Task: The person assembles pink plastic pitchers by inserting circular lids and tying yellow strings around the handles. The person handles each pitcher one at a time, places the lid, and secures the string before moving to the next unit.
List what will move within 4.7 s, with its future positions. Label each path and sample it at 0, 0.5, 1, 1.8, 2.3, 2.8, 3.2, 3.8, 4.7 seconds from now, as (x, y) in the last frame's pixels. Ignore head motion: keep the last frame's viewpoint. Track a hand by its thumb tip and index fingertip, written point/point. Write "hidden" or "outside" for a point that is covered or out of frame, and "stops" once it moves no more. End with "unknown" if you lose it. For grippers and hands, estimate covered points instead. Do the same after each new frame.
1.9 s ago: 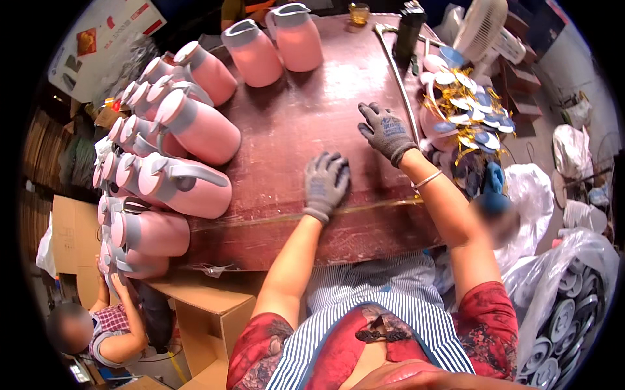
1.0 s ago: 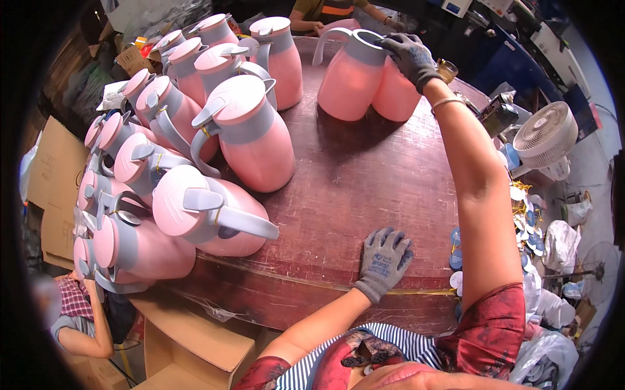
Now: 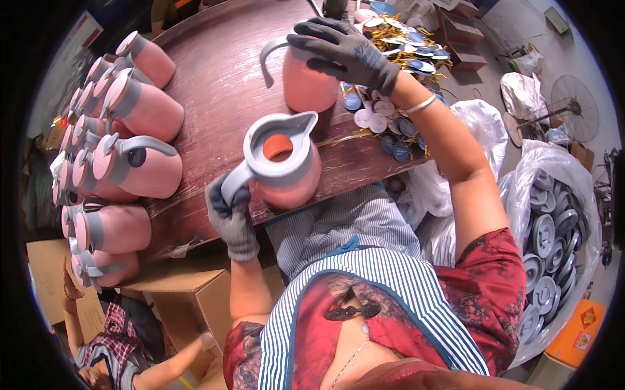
pink pitcher with grey handle: (283, 163) (295, 169) (314, 174) (309, 183) (294, 183) (271, 186) (276, 180) (256, 195) (284, 196)
blue cloth: hidden (433, 113) (406, 147) (299, 148) (466, 103) (420, 86) (436, 96) stops
left hand: (240, 188)/(227, 175) (277, 212)/(260, 200) (314, 222)/(293, 208) (315, 229)/(292, 211) (279, 227)/(247, 207) (259, 220)/(239, 206) (265, 217)/(248, 204) (247, 223)/(230, 209) (282, 247)/(262, 224)
right hand: (315, 64)/(296, 42) (438, 105)/(446, 99) (417, 143)/(429, 118) (337, 143)/(312, 130) (465, 99)/(466, 93) (429, 78)/(433, 69) (465, 133)/(469, 125) (442, 166)/(453, 158) (418, 168)/(424, 160)

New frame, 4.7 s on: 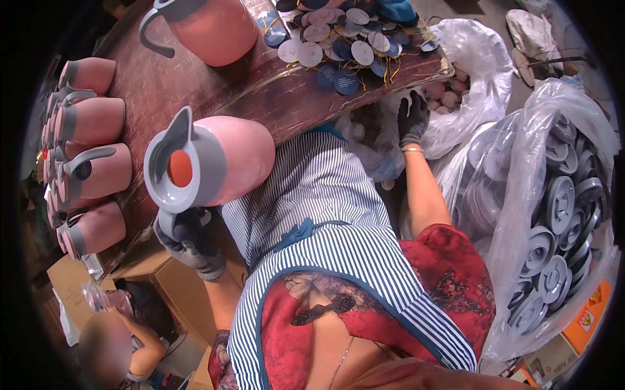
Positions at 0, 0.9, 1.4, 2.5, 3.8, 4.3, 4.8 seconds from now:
pink pitcher with grey handle: (213, 161) (203, 174) (258, 214) (254, 241) (249, 202) (250, 199) (254, 200)
pink lid with grey lever: hidden hidden (367, 157) (260, 194) (221, 141) (221, 144) (227, 140)
round tag with yellow string: hidden hidden hidden hidden hidden (374, 45) (259, 183)
left hand: (177, 231)/(176, 202) (148, 229)/(143, 199) (242, 255)/(211, 222) (252, 221)/(235, 200) (213, 192)/(226, 179) (204, 200)/(230, 182) (225, 205)/(237, 185)
right hand: (401, 103)/(409, 94) (376, 132)/(370, 129) (408, 178)/(397, 100) (274, 208)/(233, 179) (346, 55)/(357, 34) (379, 39)/(371, 29) (270, 183)/(261, 177)

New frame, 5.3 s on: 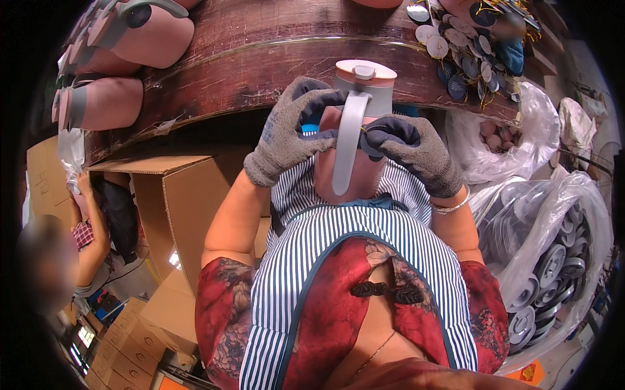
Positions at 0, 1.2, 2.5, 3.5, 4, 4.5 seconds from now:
pink pitcher with grey handle: (353, 138) (354, 134) (344, 142) (293, 144) (326, 147) (364, 156)
pink lid with grey lever: (365, 71) (350, 40) hidden hidden hidden (245, 149)
round tag with yellow string: (371, 142) (355, 82) (315, 91) (239, 126) (276, 108) hidden
grey round base cap: hidden hidden (527, 291) (411, 142) (411, 156) (427, 147)
left hand: (341, 141)/(339, 96) (331, 108)/(342, 69) (302, 82)/(292, 61) (227, 131)/(221, 122) (255, 109)/(258, 107) (301, 189)/(272, 150)
right hand: (375, 142)/(366, 135) (351, 97)/(377, 28) (537, 286)/(552, 295) (395, 158)/(413, 134) (408, 202)/(435, 138) (453, 130)/(403, 107)

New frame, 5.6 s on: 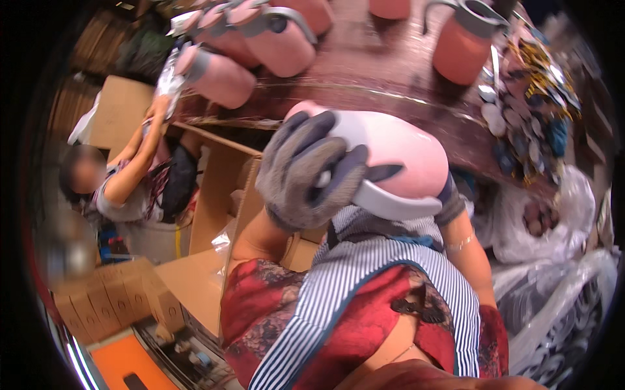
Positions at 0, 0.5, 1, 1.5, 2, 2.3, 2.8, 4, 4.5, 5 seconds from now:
pink pitcher with grey handle: (381, 156) (245, 84) (237, 72) stops
pink pitcher with grey handle: (465, 44) (465, 44) (465, 44) (438, 72) (430, 75) (415, 78) (414, 208) (400, 182) (412, 198) (404, 184)
pink lid with grey lever: (305, 112) (197, 62) hidden hidden hidden hidden (202, 55) stops
pink lid with grey lever: hidden hidden hidden hidden hidden (548, 242) (464, 198) (462, 180) (463, 178) (425, 125)
left hand: (337, 144)/(341, 125) (236, 61)/(238, 52) (354, 13)/outside (380, 66)/(368, 46) (366, 90)/(350, 66) (363, 96)/(349, 73) (401, 211)/(399, 172) (433, 213)/(434, 180) (426, 203)/(427, 176) (402, 156)/(403, 147)
right hand: (406, 176)/(404, 147) (444, 165)/(424, 159) (438, 181)/(424, 169) (522, 221)/(521, 218) (516, 207)/(526, 213) (543, 233)/(554, 247) (481, 215)/(475, 157) (449, 145)/(448, 124) (448, 176)/(440, 145) (473, 125)/(473, 102)

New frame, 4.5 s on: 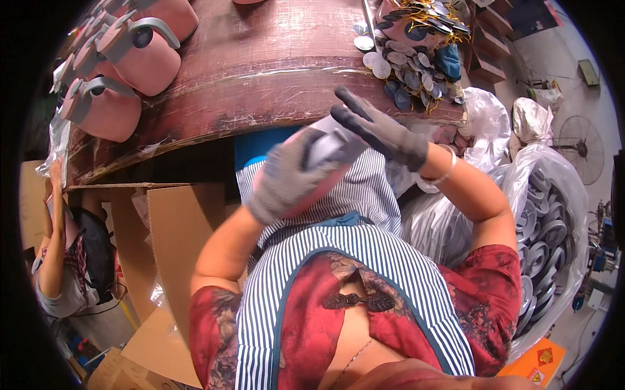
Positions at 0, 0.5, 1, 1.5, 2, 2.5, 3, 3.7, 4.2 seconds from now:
pink pitcher with grey handle: (312, 168) (300, 154) (301, 148) (304, 154) (304, 147) (296, 144) (290, 141) (288, 140) (324, 165)
pink lid with grey lever: (357, 125) (300, 89) (294, 89) (300, 91) (301, 88) (288, 82) (280, 79) (282, 81) (331, 92)
round tag with yellow string: hidden hidden (391, 56) (324, 119) (328, 112) (285, 110) (274, 104) (248, 83) hidden
left hand: (329, 163)/(319, 137) (285, 128)/(284, 120) (273, 141)/(284, 131) (301, 148)/(294, 119) (266, 125)/(281, 129) (248, 107)/(265, 115) (252, 114)/(262, 109) (241, 83)/(256, 56) (306, 125)/(314, 95)
right hand: (341, 130)/(322, 103) (350, 74)/(345, 53) (395, 59)/(397, 55) (335, 124)/(340, 111) (343, 123)/(345, 112) (300, 130)/(305, 105) (288, 126)/(289, 100) (276, 145)/(264, 109) (352, 127)/(360, 103)

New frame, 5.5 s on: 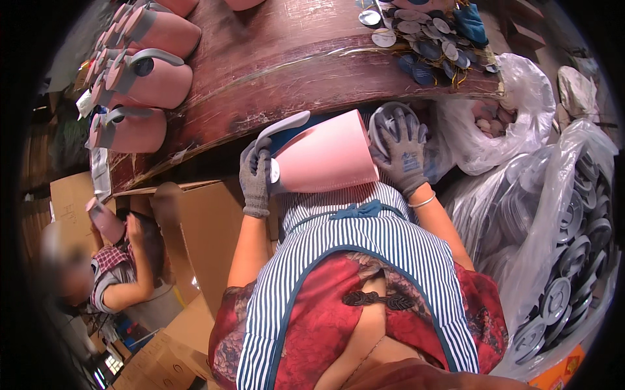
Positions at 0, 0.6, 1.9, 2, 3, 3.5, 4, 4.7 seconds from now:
pink pitcher with grey handle: (320, 156) (320, 153) (144, 123) stops
pink pitcher with grey handle: (244, 4) (244, 4) (244, 4) (244, 4) (272, 64) (349, 71) (327, 164) (318, 168)
pink lid with grey lever: hidden hidden hidden hidden hidden (486, 103) (356, 131) (349, 129)
round tag with yellow string: (272, 172) (257, 171) (131, 128) (123, 125) stops
grey round base cap: (393, 129) (387, 140) hidden hidden hidden hidden hidden hidden
left hand: (266, 150)/(267, 144) (244, 143)/(255, 138) (136, 113)/(130, 74) (156, 41)/(154, 7) (202, 118)/(185, 107) (270, 108)/(261, 88) (294, 145)/(298, 127) (301, 151)/(297, 126)
right hand: (372, 151)/(382, 119) (385, 198)/(383, 121) (360, 105)/(335, 116) (362, 108)/(339, 115) (475, 127)/(480, 121) (508, 108)/(511, 88) (372, 142)/(328, 89) (371, 163)/(331, 93)

